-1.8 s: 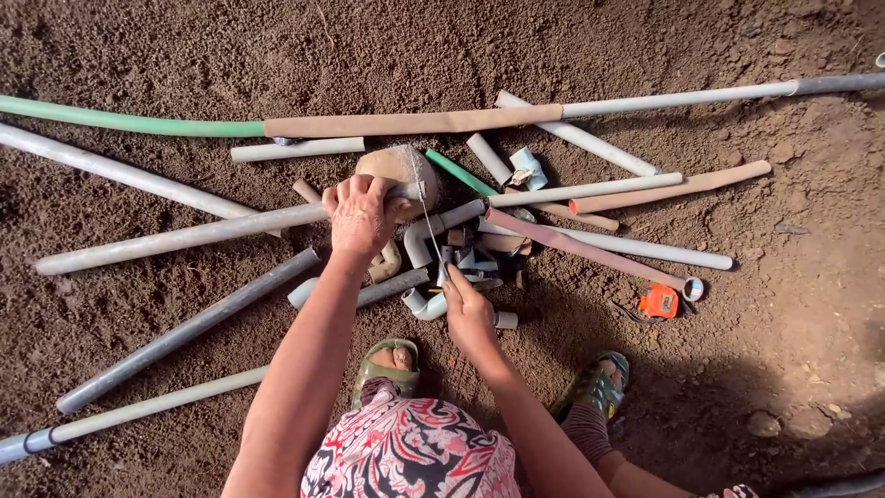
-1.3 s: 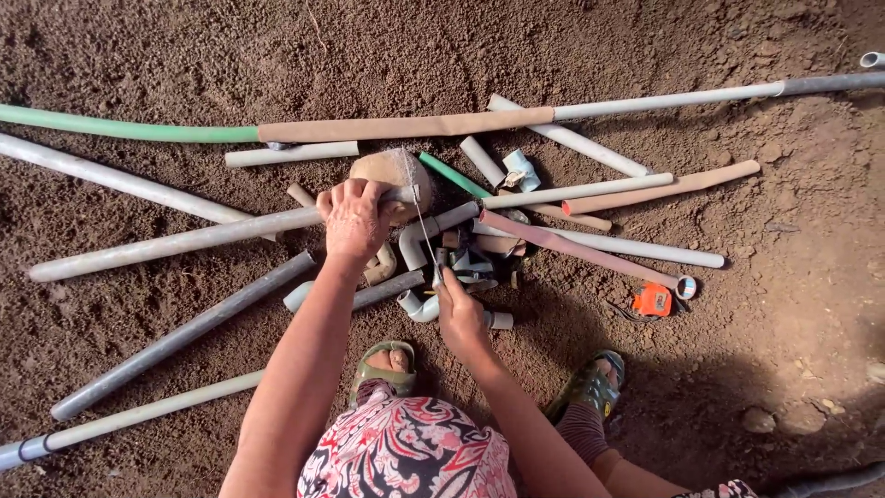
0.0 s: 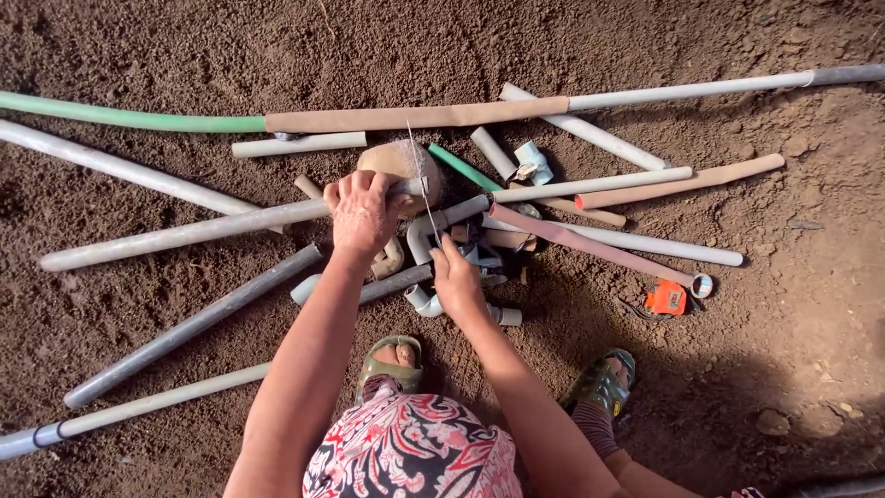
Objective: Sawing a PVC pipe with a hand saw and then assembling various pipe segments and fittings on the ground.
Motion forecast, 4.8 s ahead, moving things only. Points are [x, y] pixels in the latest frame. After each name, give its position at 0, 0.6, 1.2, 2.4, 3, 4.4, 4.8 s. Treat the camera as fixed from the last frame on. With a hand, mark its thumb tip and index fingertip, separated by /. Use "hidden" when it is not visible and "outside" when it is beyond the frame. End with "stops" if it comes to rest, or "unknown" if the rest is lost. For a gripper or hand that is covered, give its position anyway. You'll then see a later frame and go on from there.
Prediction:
small hand saw: [426, 202] [428, 218] [429, 213] [427, 197] [424, 184] [433, 236] [428, 208]
right hand: [431, 255]/[441, 237] [439, 283]/[450, 264] [443, 284]/[449, 262] [433, 263]/[443, 249] [427, 249]/[436, 232] [443, 301]/[449, 279] [431, 265]/[439, 251]

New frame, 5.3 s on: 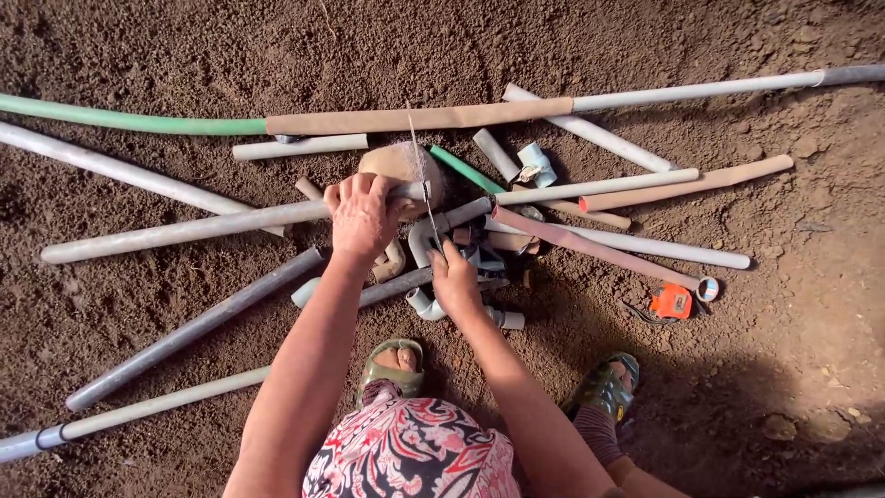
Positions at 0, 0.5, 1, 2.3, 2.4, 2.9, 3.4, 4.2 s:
small hand saw: [425, 190] [433, 224] [436, 231] [427, 183] [432, 212] [431, 204] [428, 198] [442, 244]
right hand: [426, 257]/[435, 241] [440, 290]/[444, 271] [441, 298]/[449, 279] [430, 254]/[440, 234] [441, 276]/[447, 254] [432, 261]/[441, 245] [433, 259]/[442, 243] [455, 310]/[455, 287]

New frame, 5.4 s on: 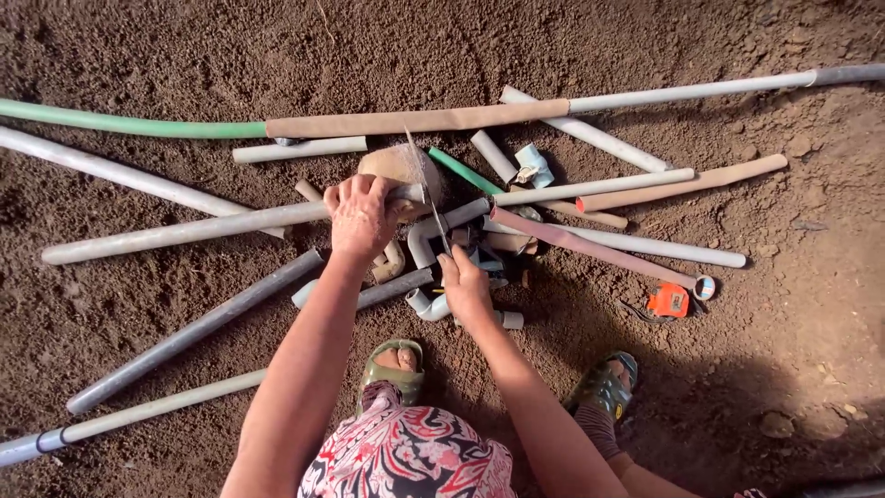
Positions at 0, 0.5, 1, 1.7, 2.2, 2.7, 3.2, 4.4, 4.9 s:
long grey PVC pipe: [232, 224] [230, 224] [235, 227] [363, 211] [417, 246] [471, 191] [493, 172] [485, 305] [529, 300]
small hand saw: [433, 206] [432, 205] [482, 248] [525, 278] stops
pale green-grey PVC pipe: [593, 187] [593, 187] [593, 187] [593, 187] [593, 187] [593, 187] [629, 195] outside outside
left hand: [403, 208]/[390, 193] [400, 206]/[390, 190] [394, 217]/[388, 191] [393, 229]/[383, 211] [440, 280]/[428, 235] [480, 236]/[493, 187] [503, 210]/[512, 161] [630, 275]/[625, 232] [637, 301]/[641, 252]
right hand: [435, 262]/[447, 250] [431, 264]/[444, 254] [498, 313]/[512, 295] outside [657, 216]/[650, 226] [556, 189]/[563, 178] [569, 188]/[579, 186] [750, 286]/[727, 245] [719, 266]/[713, 244]

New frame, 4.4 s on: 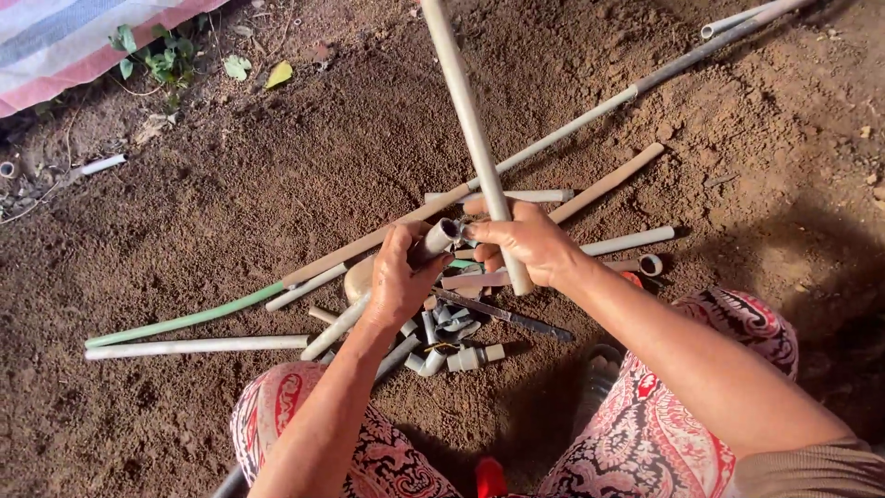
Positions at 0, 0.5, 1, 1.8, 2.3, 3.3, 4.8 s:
long grey PVC pipe: [362, 306] [382, 292] [387, 280] [391, 285] [389, 281] [339, 284] [221, 339]
pale green-grey PVC pipe: [474, 138] [413, 110] [530, 91] [576, 108] [578, 110] [591, 114] [456, 190]
left hand: [451, 260]/[427, 236] [459, 271]/[446, 243] [461, 253]/[440, 227] [469, 247]/[451, 217] [465, 245]/[447, 213] [438, 244]/[430, 207] [386, 264]/[387, 246]
right hand: [468, 231]/[468, 218] [487, 231]/[479, 222] [512, 155]/[512, 153] [496, 156]/[501, 161] [487, 153]/[497, 158] [460, 171]/[456, 189] [488, 269]/[485, 269]

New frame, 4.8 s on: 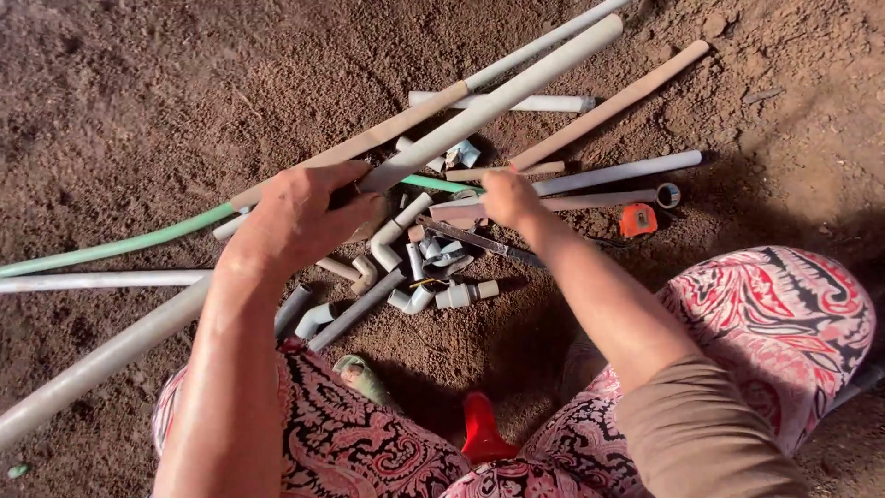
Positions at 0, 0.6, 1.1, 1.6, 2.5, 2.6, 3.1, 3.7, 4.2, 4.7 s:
long grey PVC pipe: [145, 332] [173, 317] [132, 336] [95, 363] [164, 341] [159, 347] [133, 357] [125, 370] [138, 364] [150, 363]
pale green-grey PVC pipe: [491, 107] [474, 114] [433, 163] [410, 197] [385, 268] [386, 266] [355, 274] [358, 279] stops
pink hose piece: [553, 203] [548, 208] [537, 57] [539, 186] [469, 267] [473, 258] [539, 165] [565, 95] [576, 98] [575, 117]
left hand: [381, 213]/[379, 182] [358, 216]/[366, 192] [327, 243]/[326, 213] [324, 259]/[319, 244] [334, 289]/[328, 278] [385, 292]/[381, 277] [459, 286]/[442, 268] [463, 253]/[458, 240] [456, 252]/[449, 243] [451, 259]/[443, 247]
right hand: [492, 198]/[487, 198] [494, 212]/[496, 204] [542, 96]/[549, 102] [518, 122]/[521, 139] [436, 254]/[440, 249] [438, 244]/[443, 238] [562, 115]/[567, 135] [453, 214]/[465, 224] [437, 239]/[446, 237] [440, 233]/[448, 227]

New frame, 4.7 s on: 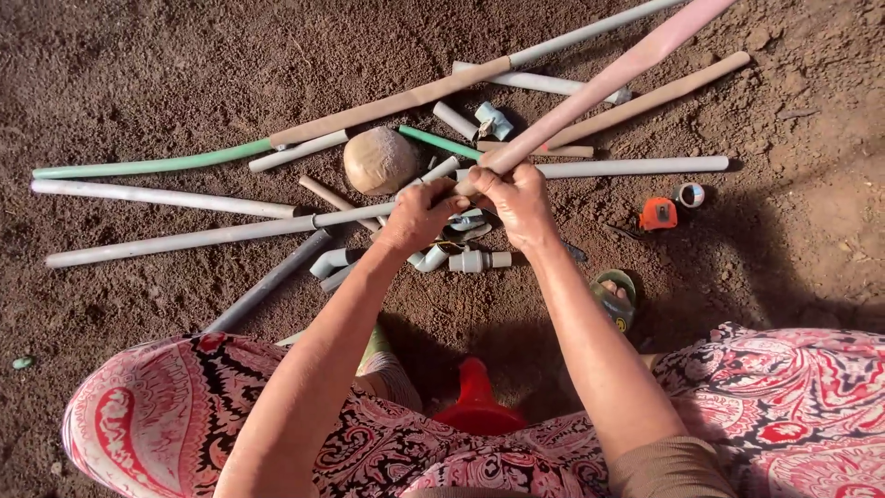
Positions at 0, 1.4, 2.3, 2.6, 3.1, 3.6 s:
long grey PVC pipe: [181, 241] [249, 219] [243, 227] stops
pale green-grey PVC pipe: [380, 210] [401, 179] stops
pink hose piece: [608, 82] [678, 138] [642, 148] [652, 145] [630, 147] [630, 144]
left hand: [470, 201]/[464, 193] [460, 178]/[451, 161] [480, 182]/[472, 158] [476, 179]/[472, 155] [485, 177]/[482, 153] [482, 162]/[480, 149]
right hand: [465, 168]/[473, 168] [547, 156]/[555, 150] [552, 154]/[553, 143] [546, 154]/[548, 140] [529, 155]/[525, 149] [517, 164]/[517, 156]

